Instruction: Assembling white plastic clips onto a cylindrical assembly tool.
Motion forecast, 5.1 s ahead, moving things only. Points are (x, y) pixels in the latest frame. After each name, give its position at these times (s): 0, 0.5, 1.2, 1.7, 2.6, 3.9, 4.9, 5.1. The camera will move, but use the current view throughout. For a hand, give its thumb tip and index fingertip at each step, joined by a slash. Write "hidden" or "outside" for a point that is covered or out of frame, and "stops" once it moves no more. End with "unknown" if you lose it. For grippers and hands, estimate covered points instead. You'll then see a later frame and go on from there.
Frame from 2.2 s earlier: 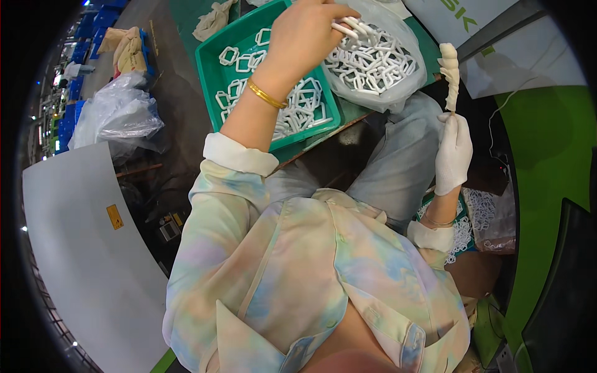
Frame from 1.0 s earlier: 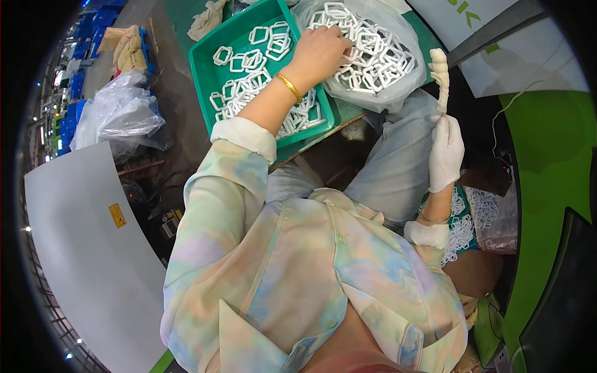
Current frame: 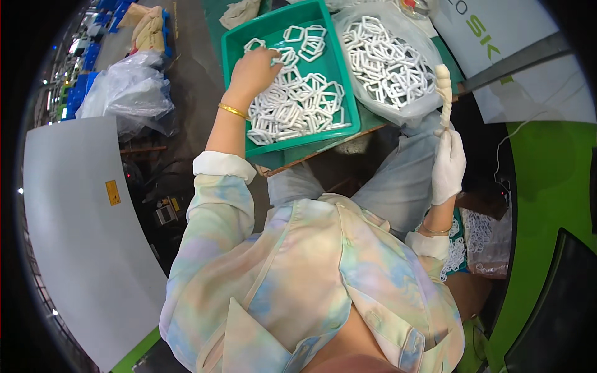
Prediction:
cloth-wrapped stick tool: (446, 96) (440, 92) (437, 96) (431, 94) (366, 76) (354, 77) (371, 74) (371, 67)
bunch of white plastic clips: hidden hidden hidden (301, 45) (318, 64) (347, 98) (339, 98) (345, 104)
left hand: (284, 64)/(282, 55) (289, 74)/(286, 69) (291, 56)/(294, 49) (301, 50)/(299, 43) (309, 62)/(317, 49) (354, 91)/(363, 87) (352, 86)/(371, 70) (359, 95)/(376, 76)
right hand: (447, 132)/(437, 133) (440, 132)/(437, 123) (439, 133)/(432, 134) (436, 131)/(429, 131) (382, 121)/(373, 117) (379, 116)/(380, 108) (369, 122)/(376, 116) (367, 114)/(380, 108)

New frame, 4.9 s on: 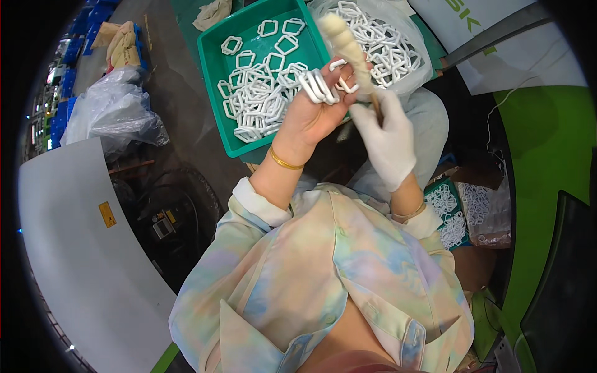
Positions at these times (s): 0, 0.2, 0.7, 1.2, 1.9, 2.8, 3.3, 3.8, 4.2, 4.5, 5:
cloth-wrapped stick tool: (354, 56) (352, 49) (378, 55) (347, 42) (317, 84) (444, 61) (444, 66) (436, 65) (424, 60) (424, 66) (416, 63)
bunch of white plastic clips: (324, 84) (330, 89) (323, 80) (326, 84) (322, 70) (357, 19) hidden hidden hidden hidden hidden
left hand: (335, 71)/(352, 53) (343, 78)/(358, 58) (328, 72)/(339, 47) (333, 75)/(348, 53) (323, 71)/(334, 41) (361, 20)/outside (276, 27)/(279, 18) (288, 56)/(283, 41) (287, 40)/(281, 35) (293, 28)/(292, 23) (275, 34)/(265, 30)
right hand: (357, 104)/(363, 98) (354, 97)/(366, 90) (390, 99)/(385, 95) (348, 94)/(362, 87) (359, 116)/(357, 115) (447, 101)/(437, 104) (447, 102)/(437, 106) (440, 104)/(432, 107) (431, 97)/(423, 101) (432, 103)/(425, 106) (426, 100)/(420, 101)

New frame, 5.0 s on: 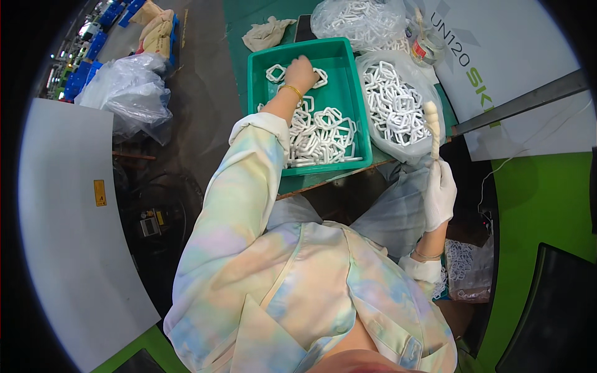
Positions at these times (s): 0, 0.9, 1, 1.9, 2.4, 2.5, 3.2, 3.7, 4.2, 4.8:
cloth-wrapped stick tool: (434, 131) (426, 132) (426, 134) (374, 117) (383, 99) (377, 99) (378, 117) (423, 105) (369, 109) (403, 119)
bunch of white plastic clips: hidden hidden hidden (337, 109) (366, 138) (366, 139) (347, 125) (361, 139) (358, 142) (354, 132)
left hand: (315, 74)/(307, 67) (304, 104)/(305, 96) (304, 103)/(307, 95) (337, 108)/(346, 95) (364, 138)/(370, 117) (359, 138)/(368, 119) (360, 116)/(372, 116) (372, 135)/(383, 119) (371, 133)/(381, 125) (362, 125)/(373, 109)
right hand: (436, 163)/(431, 163) (429, 165)/(425, 165) (429, 167)/(424, 166) (376, 155)/(372, 151) (366, 149)/(374, 138) (366, 150)/(373, 140) (388, 156)/(387, 151) (392, 142)/(398, 137) (363, 157)/(373, 147) (404, 159)/(402, 155)

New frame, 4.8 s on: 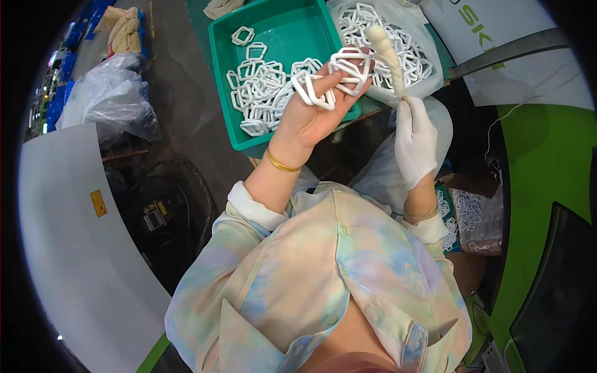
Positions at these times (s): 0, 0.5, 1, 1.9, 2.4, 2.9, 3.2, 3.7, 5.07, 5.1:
cloth-wrapped stick tool: (391, 61) (395, 41) (297, 117) (454, 60) (469, 78) (467, 82) (460, 80) (462, 85) (441, 72) (441, 72)
bunch of white plastic clips: (333, 80) (343, 79) (341, 69) (385, 38) hidden hidden hidden hidden hidden hidden
left hand: (341, 71)/(353, 52) (346, 77)/(360, 55) (343, 76)/(355, 45) (391, 40)/(399, 25) (373, 24)/outside (395, 63)/(402, 43) (380, 58)/(385, 43) (277, 45)/(273, 38) (317, 66)/(320, 59) (317, 67)/(320, 60)
right hand: (398, 106)/(396, 101) (383, 93)/(391, 92) (349, 133)/(350, 130) (453, 100)/(444, 100) (464, 114)/(453, 113) (462, 117)/(452, 116) (459, 116)/(449, 116) (459, 118)/(449, 118) (444, 109)/(433, 110) (444, 109)/(434, 110)

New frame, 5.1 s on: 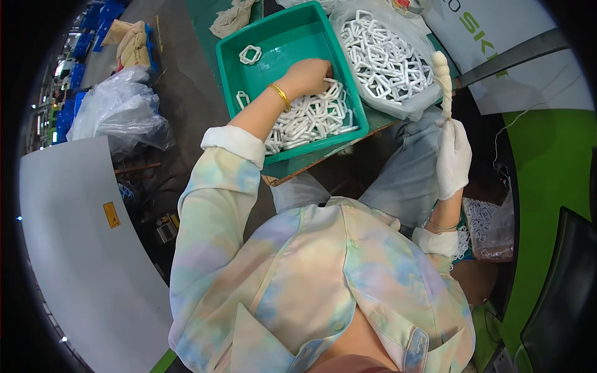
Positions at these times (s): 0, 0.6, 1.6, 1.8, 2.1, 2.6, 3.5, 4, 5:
cloth-wrapped stick tool: (445, 85) (440, 83) (386, 85) (397, 65) (392, 64) (360, 102) (373, 77) (386, 85) (337, 128)
bunch of white plastic clips: hidden hidden (346, 88) (370, 106) (378, 115) (360, 98) (370, 114) (361, 108) (371, 91)
left hand: (325, 84)/(328, 77) (325, 83)/(328, 75) (348, 90)/(351, 79) (370, 106)/(374, 97) (375, 113)/(373, 85) (366, 91)/(376, 82) (386, 101)/(402, 93) (374, 100)/(389, 79) (371, 102)/(385, 74)
right hand: (449, 123)/(440, 123) (446, 121)/(437, 120) (383, 128)/(381, 122) (369, 122)/(376, 107) (378, 129)/(385, 113) (393, 136)/(390, 129) (381, 128)/(393, 118) (400, 132)/(393, 132) (387, 149)/(383, 148)

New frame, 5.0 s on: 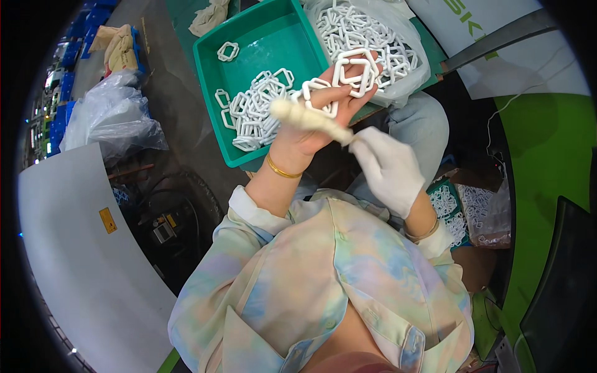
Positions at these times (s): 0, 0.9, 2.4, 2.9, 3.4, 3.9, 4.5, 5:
cloth-wrapped stick tool: (312, 120) (462, 82) (401, 76) (320, 76) (343, 47) (321, 103) (356, 48) (345, 75)
bunch of white plastic clips: hidden hidden (269, 75) (299, 74) (336, 94) (309, 75) (332, 88) (318, 81)
left hand: (345, 92)/(360, 60) (323, 7)/outside (269, 86)/(271, 77) (293, 77)/(296, 65) (333, 93)/(338, 83) (319, 71)/(331, 69) (337, 82)/(349, 71) (320, 75)/(334, 58)
right hand: (366, 139)/(363, 138) (461, 121)/(450, 124) (414, 117)/(410, 119) (350, 118)/(345, 110) (337, 107)/(350, 96) (359, 129)/(359, 127) (357, 101)/(364, 92) (371, 115)/(367, 117)

